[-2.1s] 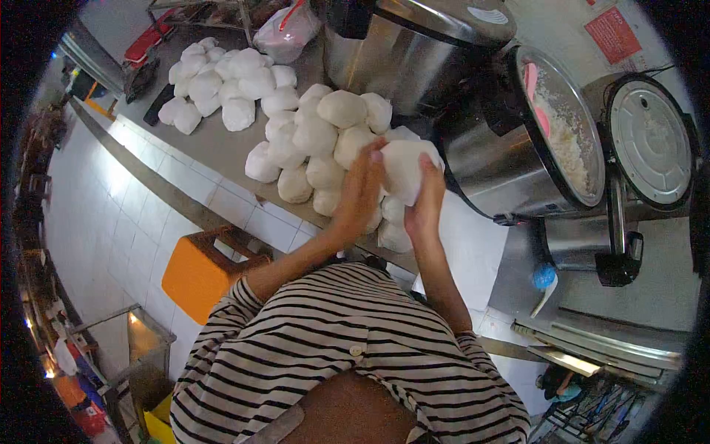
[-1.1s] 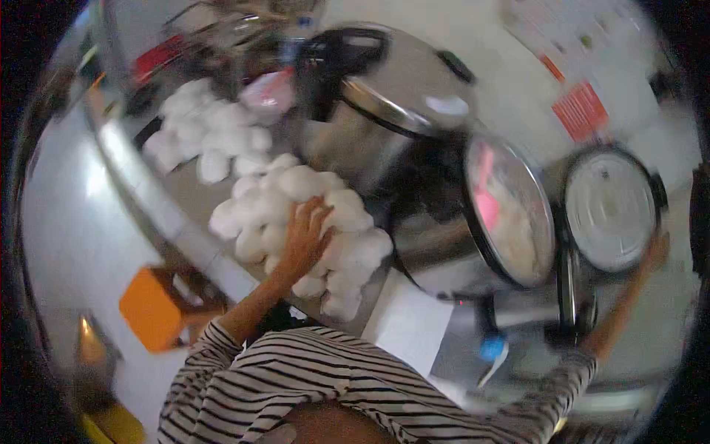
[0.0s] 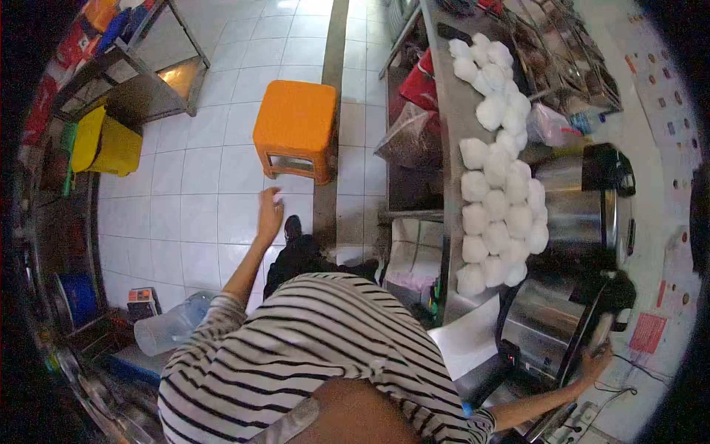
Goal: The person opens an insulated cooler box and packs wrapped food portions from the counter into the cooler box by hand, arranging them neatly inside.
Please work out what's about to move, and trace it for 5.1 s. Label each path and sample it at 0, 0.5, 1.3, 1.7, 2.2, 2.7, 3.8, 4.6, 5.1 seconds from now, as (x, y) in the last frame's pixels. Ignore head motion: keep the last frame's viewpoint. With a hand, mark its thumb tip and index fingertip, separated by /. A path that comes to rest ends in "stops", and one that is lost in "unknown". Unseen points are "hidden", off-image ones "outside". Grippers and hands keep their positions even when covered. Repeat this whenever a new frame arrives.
red cooler box with hinged lid: (422, 82) (422, 82) (423, 73) (418, 72) (397, 66) (366, 66) (337, 42) (281, 70) (286, 86)
orange plastic stool: (296, 125) (296, 125) (295, 127) (297, 122) (295, 124) (282, 129) (282, 135) hidden hidden
round rice cooker lid: (599, 327) (590, 313) stops
left hand: (280, 201)/(277, 189) (271, 168)/(267, 162) (323, 119)/(284, 115) (325, 111)/(285, 112) (315, 102)/(296, 106) (295, 108)/(283, 108) (259, 135)/(256, 142) (250, 62)/(246, 58) (252, 81)/(250, 77)
right hand: (597, 346)/(614, 340) (357, 153)/(354, 155) (423, 58)/(419, 59) (422, 60)/(418, 60) (420, 67)/(419, 69) (398, 60)/(392, 63) (351, 18)/(353, 21) (269, 149)/(271, 148) (269, 168)/(267, 167)

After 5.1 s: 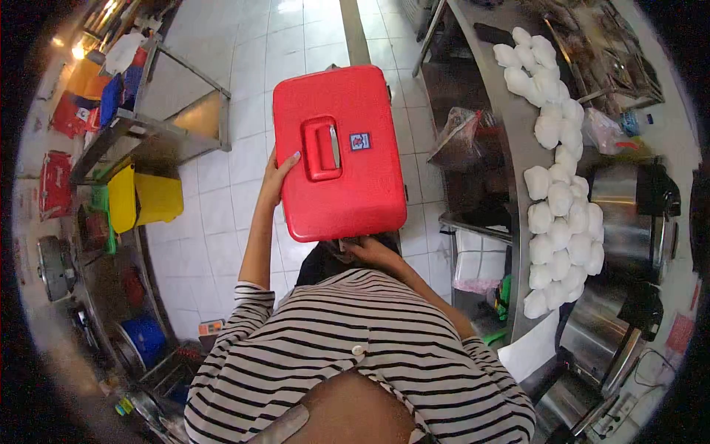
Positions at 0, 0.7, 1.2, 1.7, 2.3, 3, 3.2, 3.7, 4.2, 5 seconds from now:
red cooler box with hinged lid: (338, 153) (363, 166) (370, 169) (418, 155) (422, 138) (415, 112) (418, 112) (424, 109) stops
left hand: (297, 154)/(290, 142) (293, 133)/(271, 114) (287, 105)/(271, 86) (359, 63)/(362, 57) (378, 41)/(380, 45) (294, 16)/(326, 37) (284, 21)/(313, 35) (166, 96)/(187, 49) (521, 216)/(522, 195) (488, 187)/(493, 153)
right hand: (343, 246)/(338, 239) (401, 189)/(409, 199) (411, 196)/(413, 204) (474, 165)/(472, 177) (513, 131)/(510, 144) (356, 163)/(335, 164) (339, 189)/(317, 192) (435, 345)/(422, 337) (550, 308)/(552, 313) (585, 284)/(588, 261)

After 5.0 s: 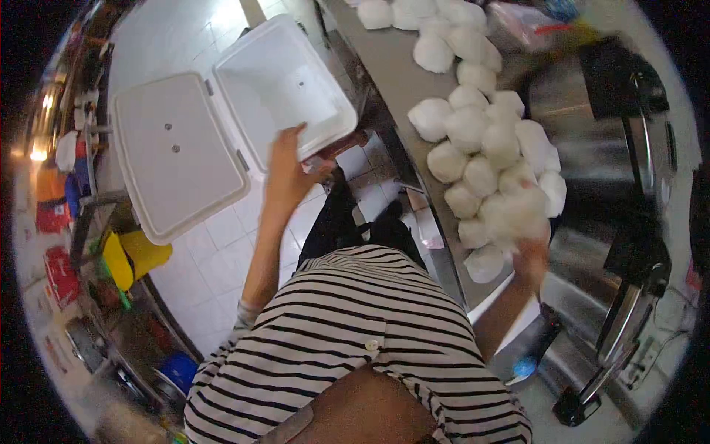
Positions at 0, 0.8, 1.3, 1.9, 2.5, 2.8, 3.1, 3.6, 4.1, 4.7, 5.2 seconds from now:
red cooler box with hinged lid: (284, 94) (286, 94) (281, 108) (240, 166) (250, 158) (242, 155) (244, 158) (254, 172) (261, 184) (260, 196) (252, 189)
white wrapped rice portion: (515, 216) (287, 95) (297, 123) (242, 125) (218, 87) (198, 97) (208, 98) (230, 102) (257, 112) (262, 127) (237, 121)
left hand: (325, 161)/(305, 125) (319, 165)/(308, 139) (294, 196)/(293, 169) (231, 246)/(229, 225) (227, 219)/(225, 224) (229, 217)/(228, 222) (235, 212)/(234, 218) (230, 233)/(231, 236) (227, 233)/(226, 233) (225, 243)/(222, 245) (232, 243)/(228, 245)
right hand: (519, 245)/(527, 206) (301, 106)/(286, 78) (303, 135)/(298, 101) (248, 135)/(234, 104) (221, 99)/(213, 76) (205, 106)/(197, 79) (205, 103)/(197, 76) (239, 120)/(234, 87) (261, 130)/(260, 91) (260, 144)/(255, 108) (245, 137)/(239, 101)

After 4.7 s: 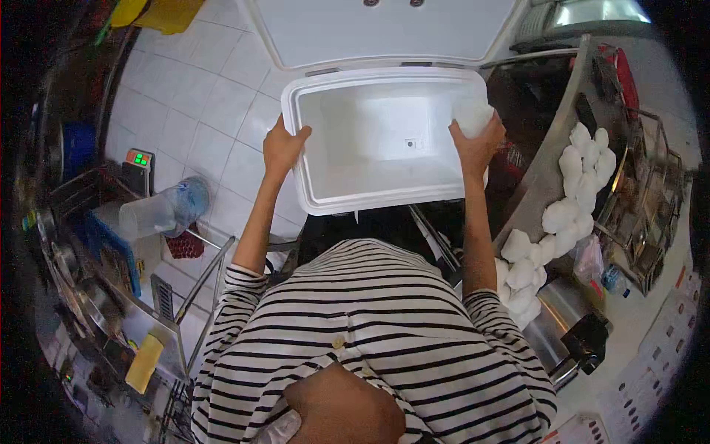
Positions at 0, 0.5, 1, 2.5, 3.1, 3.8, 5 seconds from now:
white wrapped rice portion: (472, 118) (472, 92) (361, 157) (342, 148) (344, 156) hidden (338, 160)
white wrapped rice portion: hidden hidden hidden (521, 297) (384, 133) hidden (371, 147)
white wrapped rice portion: hidden hidden hidden (501, 322) hidden hidden (553, 273)
left hand: (308, 129)/(293, 119) (314, 137)/(298, 126) (317, 139)/(294, 125) (341, 144)/(340, 139) (343, 131)/(341, 133) (368, 147)/(362, 131) (366, 140)/(367, 129)
right hand: (450, 120)/(489, 106) (453, 101)/(491, 84) (343, 154)/(351, 136) (511, 305)/(538, 293) (390, 155)/(373, 125) (362, 141)/(360, 128) (529, 285)/(561, 257)

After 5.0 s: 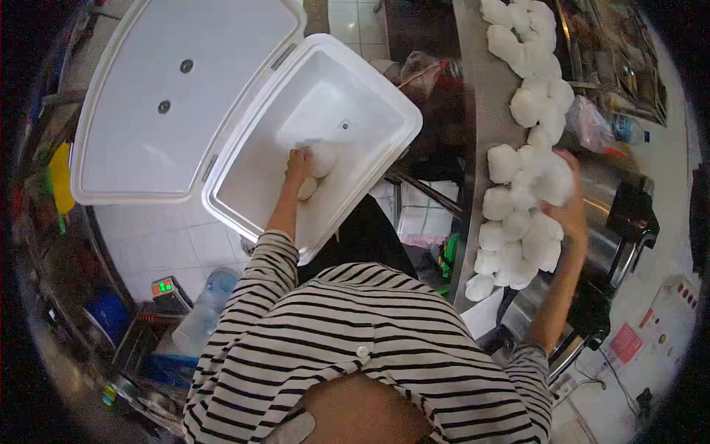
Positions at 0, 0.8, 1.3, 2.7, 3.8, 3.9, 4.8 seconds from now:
white wrapped rice portion: (550, 178) (342, 141) (333, 143) (335, 144) (330, 141) (331, 142) (337, 146)
white wrapped rice portion: (525, 191) hidden hidden (521, 192) (354, 117) (349, 115) (354, 124)
left hand: (310, 157)/(306, 147) (325, 151)/(323, 149) (322, 145)/(310, 132) (344, 147)/(342, 129) (339, 147)/(322, 128) (338, 149)/(322, 129) (348, 157)/(328, 130)
right hand: (530, 206)/(549, 154) (330, 149)/(340, 117) (332, 150)/(335, 129) (508, 180)/(535, 176) (339, 129)/(330, 121) (342, 129)/(331, 119) (330, 139)/(320, 128)

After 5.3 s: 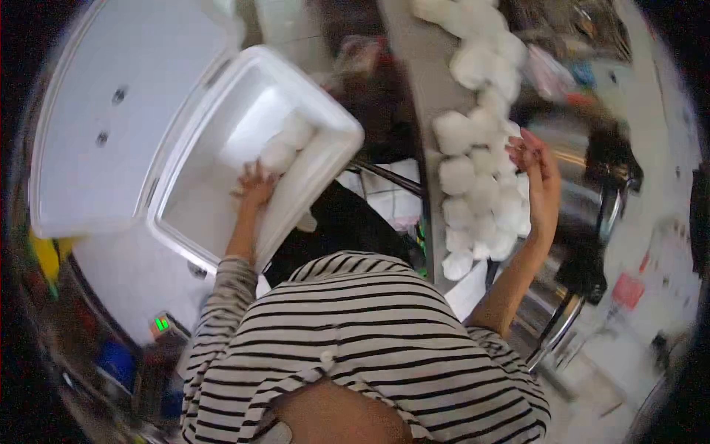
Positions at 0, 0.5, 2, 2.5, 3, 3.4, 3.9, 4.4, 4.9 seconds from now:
white wrapped rice portion: (507, 135) (509, 142) (231, 182) (198, 192) (225, 179) (220, 178) (221, 179) (216, 183) (216, 183)
white wrapped rice portion: (453, 132) (453, 132) (453, 132) (453, 132) (453, 128) (445, 132) (234, 151) (238, 153) (241, 153)
left hand: (276, 182)/(262, 163) (252, 165)/(238, 148) (189, 231)/(163, 243) (186, 228)/(166, 227) (241, 183)/(223, 167) (234, 167)/(223, 154) (227, 164)/(221, 160) (239, 157)/(231, 146) (239, 154)/(230, 146)
right hand: (527, 150)/(522, 132) (502, 147)/(509, 132) (227, 192)/(218, 169) (206, 190)/(202, 179) (445, 135)/(460, 116) (454, 136)/(460, 100) (243, 160)/(228, 146) (233, 160)/(232, 149) (477, 118)/(497, 116)

